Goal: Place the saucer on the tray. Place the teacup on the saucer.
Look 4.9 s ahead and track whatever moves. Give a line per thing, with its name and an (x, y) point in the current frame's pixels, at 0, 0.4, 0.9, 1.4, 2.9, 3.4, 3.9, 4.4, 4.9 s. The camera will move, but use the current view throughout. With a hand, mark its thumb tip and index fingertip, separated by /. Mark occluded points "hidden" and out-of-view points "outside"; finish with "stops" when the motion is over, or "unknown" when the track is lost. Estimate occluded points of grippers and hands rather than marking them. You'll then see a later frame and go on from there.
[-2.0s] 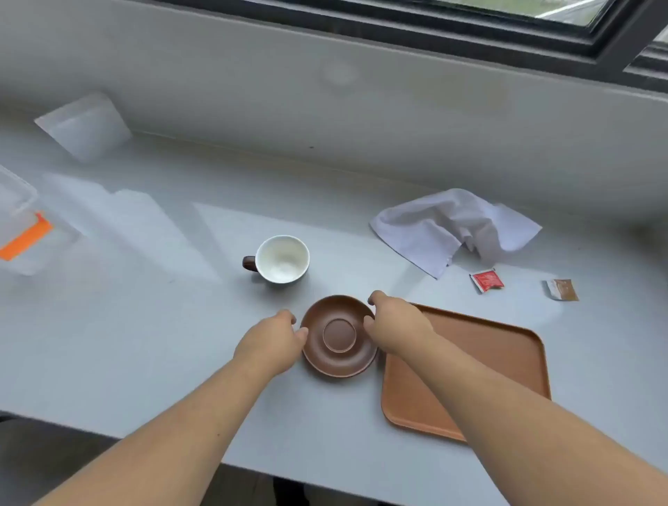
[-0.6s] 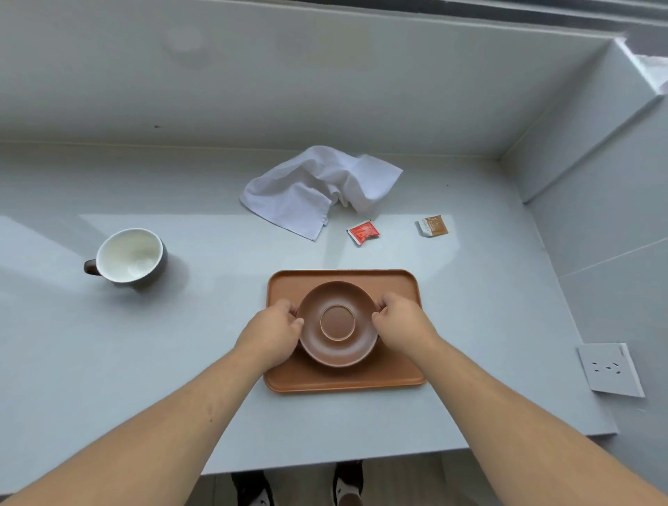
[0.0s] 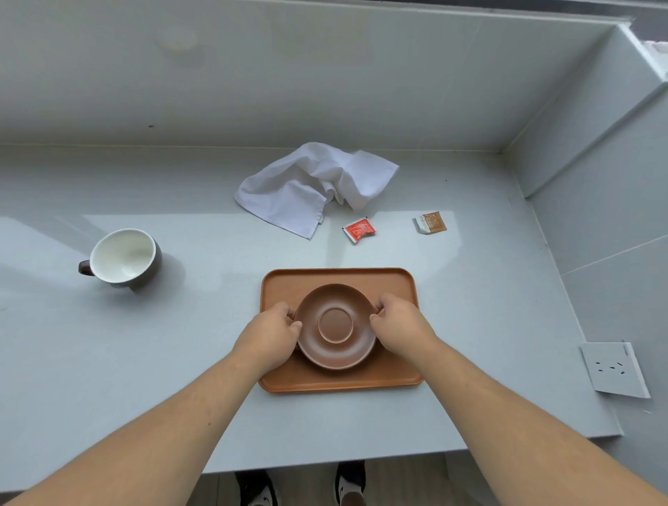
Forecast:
brown teacup with white inside: (124, 258) (124, 258) (124, 258) (124, 258) (127, 258) (175, 258) (277, 270) (332, 300) (342, 316)
left hand: (297, 320)/(294, 317) (296, 324)/(293, 321) (301, 318)/(298, 316) (300, 312)/(291, 317) (79, 262)/(90, 273) (131, 260)/(137, 274) (235, 269)/(238, 285) (292, 298)/(281, 313) (304, 316)/(299, 331)
right hand: (380, 315)/(380, 318) (379, 318)/(378, 320) (383, 317)/(384, 320) (381, 308)/(385, 303) (153, 249)/(153, 247) (202, 252)/(200, 249) (301, 264)/(301, 264) (357, 294)/(352, 292) (370, 311)/(369, 312)

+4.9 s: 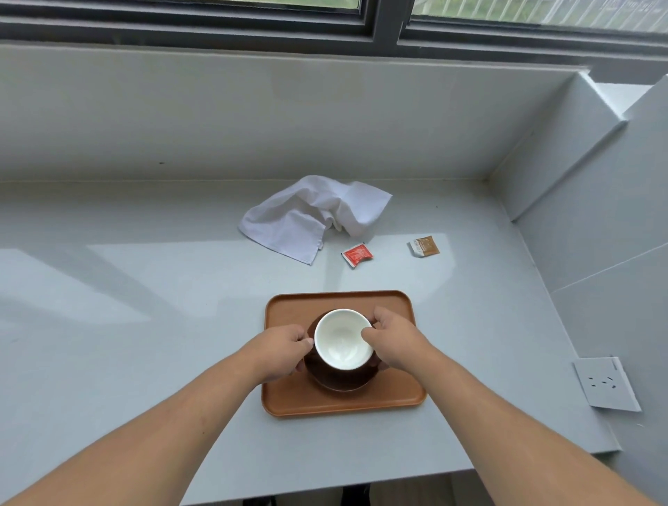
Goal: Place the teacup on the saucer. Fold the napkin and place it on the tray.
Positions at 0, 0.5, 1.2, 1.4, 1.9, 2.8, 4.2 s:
white cloth napkin: (314, 215) (314, 215) (314, 215) (314, 215) (314, 215) (314, 215) (154, 283)
left hand: (307, 340)/(303, 354) (309, 343)/(309, 358) (308, 343)/(302, 348) (298, 324)/(293, 324) (294, 254)/(293, 234) (324, 247)/(316, 239) (43, 272)/(50, 278)
right hand: (370, 333)/(369, 334) (372, 336)/(369, 335) (367, 338)/(369, 337) (359, 323)/(365, 326) (324, 266)/(329, 247) (357, 250)/(350, 233) (189, 272)/(185, 272)

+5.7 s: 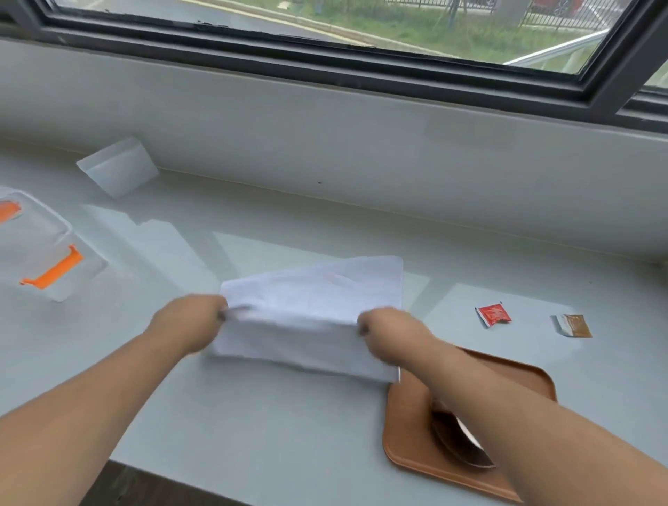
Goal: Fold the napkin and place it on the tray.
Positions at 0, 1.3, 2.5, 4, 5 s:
white cloth napkin: (311, 316) (284, 329) (288, 300) (322, 281) (339, 290)
left hand: (218, 312)/(223, 316) (163, 390)/(172, 383) (209, 264)/(207, 273) (312, 296)/(312, 284) (308, 308)/(289, 294)
right hand: (373, 332)/(360, 332) (391, 391)/(380, 399) (369, 245)/(368, 246) (311, 269)/(311, 289) (388, 280)/(388, 267)

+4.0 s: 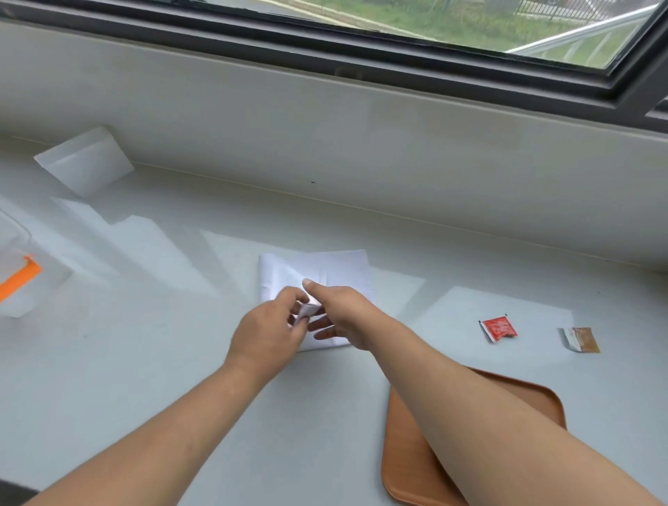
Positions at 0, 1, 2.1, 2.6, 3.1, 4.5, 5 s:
white cloth napkin: (315, 292) (335, 298) (332, 292) (311, 323) (320, 347) (326, 330) (320, 342)
left hand: (305, 315)/(304, 302) (300, 324)/(279, 308) (289, 325)/(288, 333) (279, 389)/(264, 360) (271, 359)/(254, 371) (290, 345)/(288, 343) (282, 343)/(279, 347)
right hand: (303, 285)/(304, 304) (387, 292)/(387, 277) (307, 350)/(323, 323) (328, 374)/(324, 370) (363, 369)/(368, 380) (369, 357)/(361, 353) (363, 354)/(363, 355)

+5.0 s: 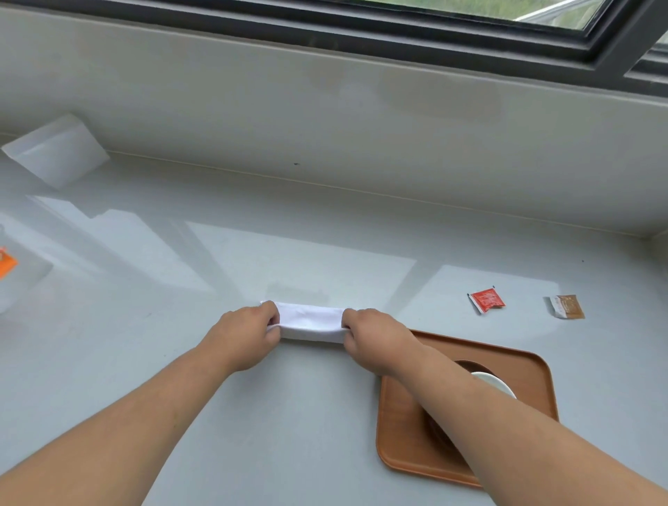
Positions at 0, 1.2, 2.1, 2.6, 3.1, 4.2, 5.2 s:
white cloth napkin: (310, 321) (310, 320) (301, 335) (315, 337) (339, 355) (404, 386) (401, 393)
left hand: (272, 325)/(269, 328) (277, 308)/(260, 304) (265, 313)/(259, 297) (287, 296)/(288, 278) (321, 302)/(326, 287) (409, 328)/(412, 321) (404, 339)/(404, 332)
right hand: (353, 330)/(353, 331) (349, 310)/(359, 310) (344, 339)/(347, 327) (350, 378)/(356, 374) (362, 416)/(346, 408) (412, 449)/(406, 455) (413, 447)/(411, 457)

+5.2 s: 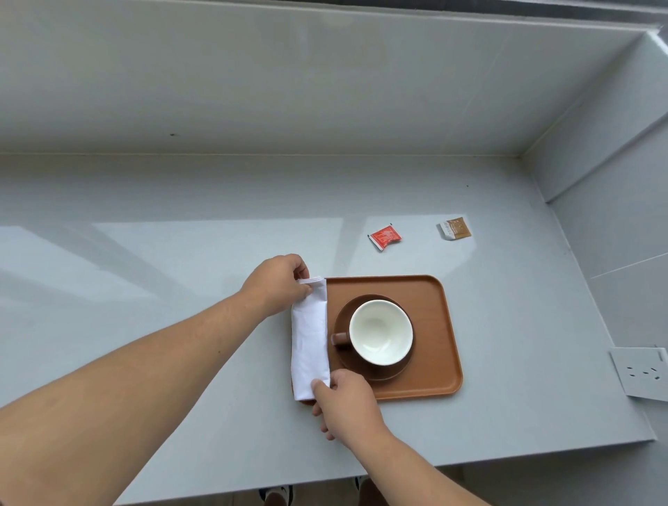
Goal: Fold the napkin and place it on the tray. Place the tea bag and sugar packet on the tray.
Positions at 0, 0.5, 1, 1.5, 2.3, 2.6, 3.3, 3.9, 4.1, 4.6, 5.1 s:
white cloth napkin: (310, 338) (315, 327) (314, 322) (317, 325) (315, 313) (322, 342) stops
red tea bag packet: (384, 238) (384, 238) (384, 238) (384, 238) (384, 238) (384, 238) (392, 234) (389, 239) (389, 234) (385, 245) (398, 257)
brown and white sugar packet: (455, 228) (455, 228) (455, 228) (455, 228) (455, 228) (455, 228) (444, 226) (444, 245) (442, 247) (435, 258) (434, 267)
left hand: (305, 288)/(303, 281) (312, 283)/(307, 277) (305, 297)/(301, 274) (310, 343)/(320, 283) (322, 286)/(318, 280) (355, 259)/(352, 246) (399, 237)/(382, 223) (387, 236)/(385, 234) (394, 227)/(391, 231) (397, 244)/(386, 247) (387, 252)/(398, 244)
right hand: (320, 381)/(321, 391) (308, 391)/(302, 382) (311, 384)/(300, 368) (301, 385)/(298, 350) (309, 355)/(306, 349) (383, 262)/(375, 246) (468, 235)/(446, 209) (460, 242)/(457, 238) (453, 239)/(451, 238) (438, 248)/(441, 249) (435, 257)/(441, 260)

